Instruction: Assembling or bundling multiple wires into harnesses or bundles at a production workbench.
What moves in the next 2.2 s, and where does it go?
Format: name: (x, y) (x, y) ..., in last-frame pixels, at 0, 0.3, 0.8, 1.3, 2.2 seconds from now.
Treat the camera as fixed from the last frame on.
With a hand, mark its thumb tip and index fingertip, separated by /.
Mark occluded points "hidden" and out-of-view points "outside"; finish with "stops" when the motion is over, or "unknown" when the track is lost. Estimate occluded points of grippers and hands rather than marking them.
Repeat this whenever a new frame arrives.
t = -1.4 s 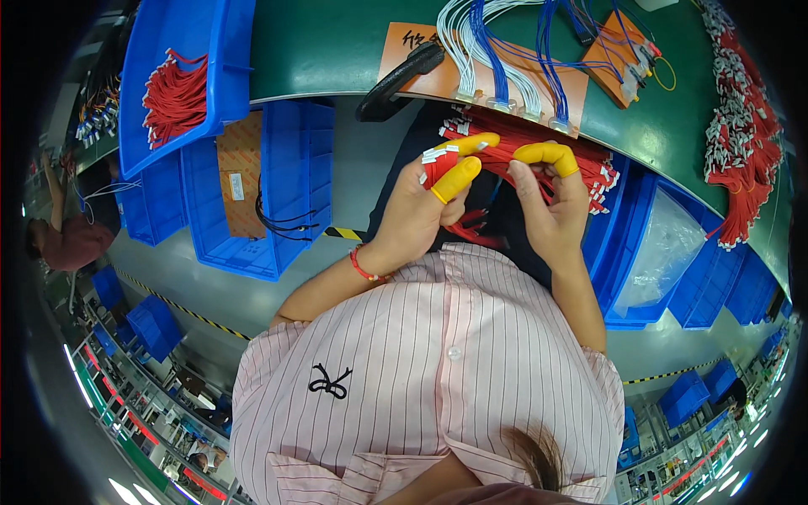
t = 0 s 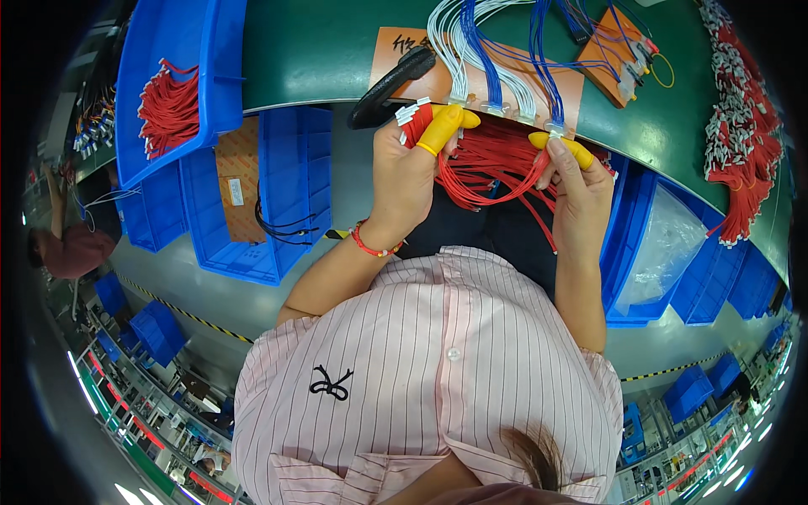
right hand: (558, 143)/(541, 136) (565, 140)/(548, 134) (562, 157)/(541, 149) (554, 151)/(530, 148) (563, 141)/(534, 135)

